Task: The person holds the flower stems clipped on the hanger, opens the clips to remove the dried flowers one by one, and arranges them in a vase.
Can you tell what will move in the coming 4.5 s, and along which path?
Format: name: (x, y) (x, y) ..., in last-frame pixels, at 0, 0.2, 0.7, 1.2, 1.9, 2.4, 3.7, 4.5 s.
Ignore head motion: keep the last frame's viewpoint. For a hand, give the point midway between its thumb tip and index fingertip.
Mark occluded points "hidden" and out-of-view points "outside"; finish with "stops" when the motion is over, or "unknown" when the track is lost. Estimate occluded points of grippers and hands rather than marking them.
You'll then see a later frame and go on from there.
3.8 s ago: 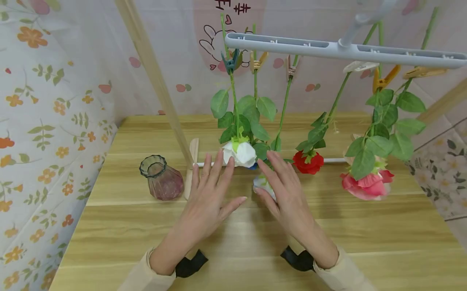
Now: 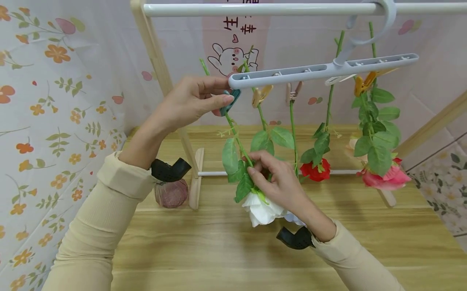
white rose: (247, 166) (249, 166) (251, 161) (250, 168) (255, 168) (269, 191) (91, 102) (141, 132)
deep blue rose: (269, 141) (269, 141) (269, 141) (269, 141) (269, 141) (269, 141) (248, 150) (257, 153)
teal clip: (229, 102) (231, 103) (232, 104) (237, 97) (236, 89) stops
left hand: (236, 93) (238, 96) (242, 94) (241, 89) (232, 126) (235, 158) (130, 137) (155, 164)
right hand: (250, 167) (252, 166) (254, 161) (254, 166) (259, 171) (294, 155) (259, 151) (264, 155)

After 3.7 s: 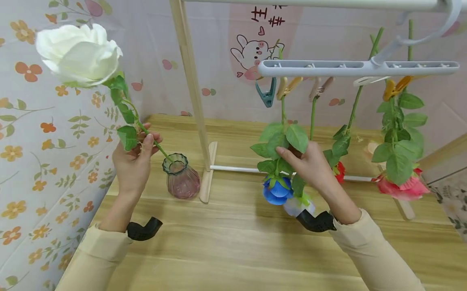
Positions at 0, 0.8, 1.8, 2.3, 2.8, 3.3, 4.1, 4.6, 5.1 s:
white rose: (117, 93) (161, 124) (172, 130) stops
deep blue rose: (279, 154) (290, 157) (293, 162) (301, 160) (299, 157) (312, 159) (306, 161) (302, 159) (314, 166)
pale yellow clip: (287, 87) (287, 87) (287, 87) (287, 87) (297, 83) (307, 84) (320, 86) (328, 86) (347, 97)
left hand: (153, 130) (173, 157) (293, 112) (292, 90) (301, 81) (307, 78) (313, 80) (314, 79) (313, 86)
right hand: (283, 152) (289, 156) (289, 156) (288, 154) (288, 150) (294, 150) (295, 148) (295, 149) (301, 154)

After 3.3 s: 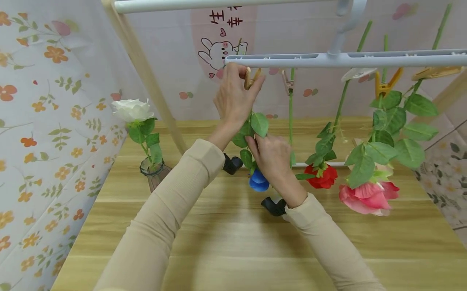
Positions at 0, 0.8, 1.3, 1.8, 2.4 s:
deep blue rose: (255, 145) (253, 148) (252, 147) (257, 152) (259, 173)
pale blue-white rose: (291, 154) (291, 154) (291, 154) (291, 154) (285, 144)
pale yellow clip: (252, 78) (257, 79) (257, 78) (263, 86) (263, 86)
left hand: (257, 73) (264, 74) (265, 73) (264, 79) (230, 142)
right hand: (254, 141) (256, 139) (258, 140) (261, 144) (279, 130)

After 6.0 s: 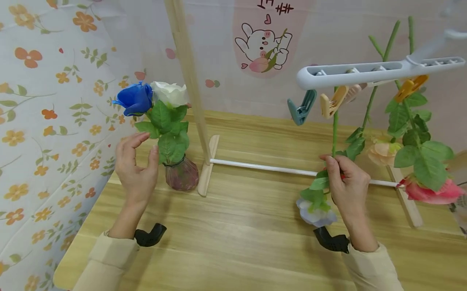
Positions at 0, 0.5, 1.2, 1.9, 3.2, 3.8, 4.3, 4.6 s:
pale blue-white rose: (327, 175) (324, 182) (322, 176) (308, 171) (324, 176) (335, 178) (324, 200) (312, 211)
dusty pink clip: (352, 95) (352, 95) (347, 81) (343, 65) (358, 65) (360, 79) stops
left hand: (156, 140) (309, 129) (343, 91) (353, 61) (352, 64) (337, 76) (291, 148) (262, 159)
right hand: (329, 162) (325, 160) (321, 154) (317, 148) (329, 150) (329, 159) (319, 179) (376, 161)

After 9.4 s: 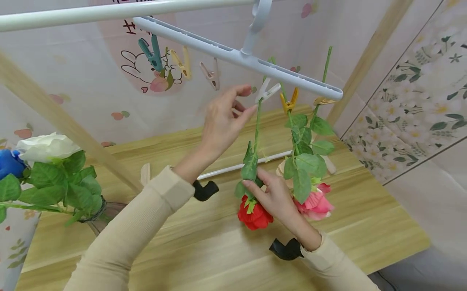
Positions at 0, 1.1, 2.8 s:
red rose: (252, 174) (256, 178) (252, 205)
left hand: (254, 99) (269, 86) (199, 179)
right hand: (246, 182) (252, 184) (290, 140)

